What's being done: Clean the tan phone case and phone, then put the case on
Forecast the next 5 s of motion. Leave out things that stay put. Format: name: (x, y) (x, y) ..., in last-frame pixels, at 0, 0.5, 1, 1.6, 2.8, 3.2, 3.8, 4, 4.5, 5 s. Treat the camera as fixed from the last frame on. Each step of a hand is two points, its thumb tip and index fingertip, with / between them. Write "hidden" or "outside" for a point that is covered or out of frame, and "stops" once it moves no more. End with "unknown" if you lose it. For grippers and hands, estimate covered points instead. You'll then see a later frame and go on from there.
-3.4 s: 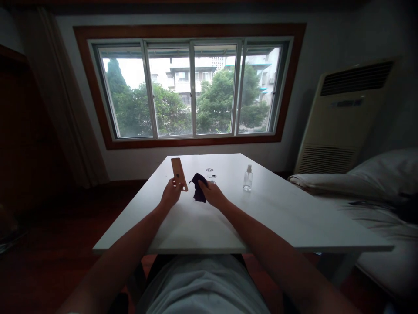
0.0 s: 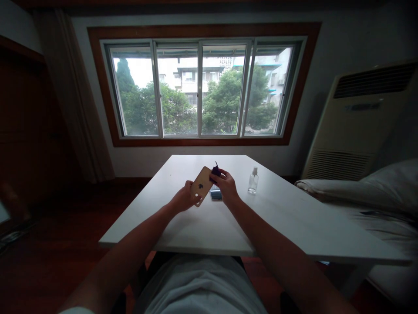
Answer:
dark purple cleaning cloth: (216, 173) (213, 175) (211, 177) (204, 185) (215, 177) (215, 177) (204, 185) (196, 195) (215, 180) (199, 192)
left hand: (200, 197)/(194, 186) (194, 195)/(190, 185) (196, 198)/(191, 185) (197, 193)/(192, 183) (198, 193)/(195, 181) (196, 194)/(191, 177) (193, 183)/(192, 178) (191, 181)/(191, 179) (195, 189)/(195, 191) (196, 196)/(194, 200)
right hand: (211, 174)/(218, 170) (208, 178)/(207, 178) (204, 183)/(204, 185) (200, 191)/(202, 187) (208, 179)/(211, 176) (209, 179)/(211, 176) (205, 186)/(199, 180) (196, 197)/(187, 192) (213, 176)/(213, 180) (200, 196)/(195, 190)

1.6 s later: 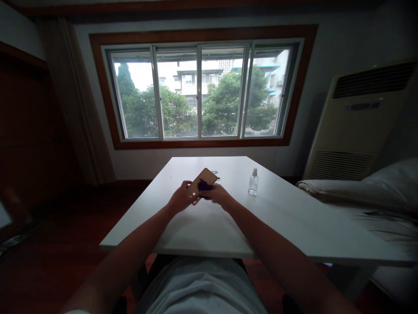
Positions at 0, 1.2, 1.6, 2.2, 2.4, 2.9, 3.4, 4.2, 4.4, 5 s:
tan phone case: (202, 186) (199, 185) (199, 185) (196, 185) (198, 187) (198, 193) (199, 195) (199, 195) (200, 194) (203, 195)
dark purple cleaning cloth: (204, 187) (214, 178) (215, 178) (204, 187) (196, 196) (215, 182) (199, 194) (196, 199) (195, 202) (209, 188)
left hand: (197, 195)/(192, 185) (198, 195)/(195, 183) (196, 196)/(191, 179) (193, 185)/(192, 180) (191, 183)/(191, 181) (195, 191)/(195, 193) (196, 198)/(194, 201) (201, 215)/(203, 188) (201, 216)/(203, 196) (201, 210)/(201, 203)
right hand: (200, 193)/(202, 189) (208, 181)/(211, 178) (209, 180)/(211, 177) (204, 188)/(199, 182) (196, 199)/(187, 194) (213, 177)/(213, 181) (201, 198)/(195, 192) (197, 205)/(193, 202) (198, 207)/(196, 208) (210, 185)/(210, 186)

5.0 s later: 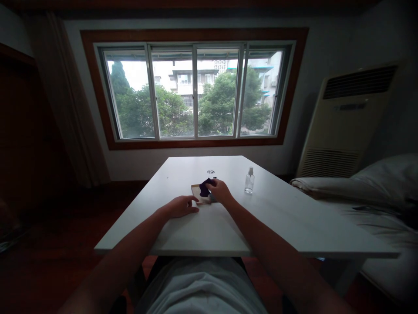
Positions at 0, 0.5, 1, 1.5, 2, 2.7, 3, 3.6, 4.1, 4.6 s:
tan phone case: (201, 194) (197, 203) (194, 204) (194, 211) (196, 204) (198, 203) (199, 205) (200, 207) (196, 200) (192, 196)
dark purple cleaning cloth: (206, 188) (212, 175) (212, 191) (197, 204) (197, 198) (200, 198) (203, 196) (207, 198) (204, 193) (195, 189)
left hand: (198, 210)/(198, 203) (200, 208)/(189, 212) (188, 201)/(190, 199) (189, 200)/(190, 199) (188, 191)/(190, 193) (190, 193)/(198, 191) (190, 197)/(196, 200) (195, 195)/(201, 195) (190, 189)/(194, 189) (185, 187)/(187, 184)
right hand: (207, 185)/(207, 186) (214, 174)/(216, 171) (209, 180)/(213, 182) (195, 193)/(196, 194) (198, 191)/(197, 188) (203, 186)/(202, 183) (206, 182)/(209, 177) (205, 182)/(207, 177) (199, 193)/(196, 189) (198, 195)/(196, 194)

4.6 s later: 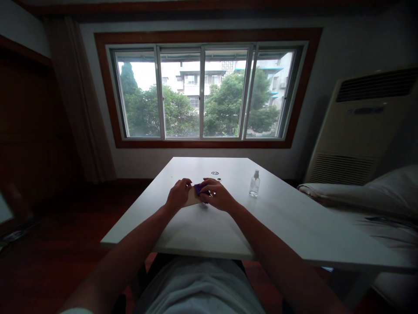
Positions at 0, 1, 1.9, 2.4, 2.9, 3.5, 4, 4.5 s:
tan phone case: (195, 196) (200, 199) (196, 200) (187, 186) (190, 189) (191, 191) (193, 187) (195, 182)
dark purple cleaning cloth: (199, 189) (206, 202) (205, 197) (190, 180) (188, 180) (183, 180) (180, 178) (185, 178)
left hand: (189, 186)/(191, 184) (194, 188)/(196, 189) (199, 192)/(199, 186) (186, 178)/(184, 180) (191, 183)/(193, 183) (186, 181)/(186, 178) (183, 179)/(183, 177) (191, 185)/(192, 181)
right hand: (202, 195)/(200, 194) (203, 193)/(202, 185) (203, 188)/(204, 183) (200, 189)/(201, 186) (195, 195)/(196, 195) (198, 192)/(196, 187) (195, 197)/(197, 195) (200, 189)/(202, 190)

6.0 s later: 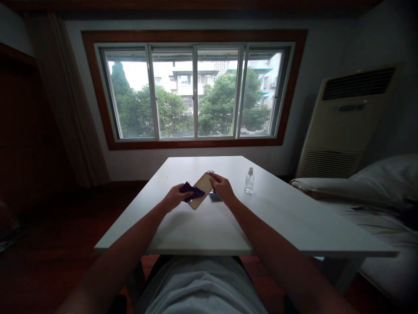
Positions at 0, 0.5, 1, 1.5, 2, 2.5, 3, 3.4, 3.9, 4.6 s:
tan phone case: (201, 190) (193, 184) (202, 181) (196, 183) (192, 189) (189, 192) (189, 191) (187, 193) (197, 189) (199, 184)
dark purple cleaning cloth: (192, 191) (189, 190) (191, 190) (193, 189) (190, 191) (187, 192) (187, 192) (184, 189) (187, 191) (191, 193)
right hand: (210, 179)/(209, 173) (194, 195)/(198, 184) (200, 190)/(200, 187) (197, 194)/(197, 186) (198, 193)/(195, 188) (196, 195)/(192, 189) (196, 194)/(193, 190) (195, 197)/(191, 190) (209, 180)/(209, 179) (206, 184)/(209, 180)

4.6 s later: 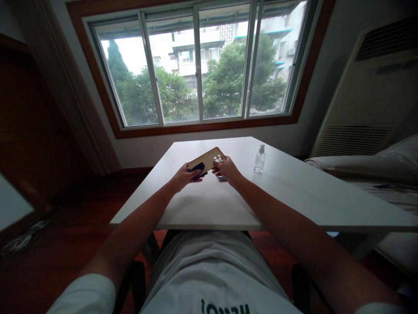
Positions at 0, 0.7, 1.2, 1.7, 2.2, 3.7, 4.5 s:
tan phone case: (206, 162) (206, 162) (202, 169) (194, 166) (203, 166) (204, 166) (195, 160)
dark purple cleaning cloth: (197, 171) (198, 174) (197, 174) (191, 167) (187, 164) (200, 177) (196, 171)
left hand: (202, 171)/(199, 164) (203, 173)/(198, 165) (203, 173)/(197, 165) (195, 165)/(190, 161) (190, 163)/(184, 159) (204, 177)/(201, 167) (198, 167)/(194, 161)
right hand: (212, 162)/(216, 158) (205, 169)/(208, 163) (206, 169)/(202, 164) (203, 173)/(201, 163) (212, 163)/(210, 160) (209, 161)/(209, 155) (205, 167)/(199, 162)

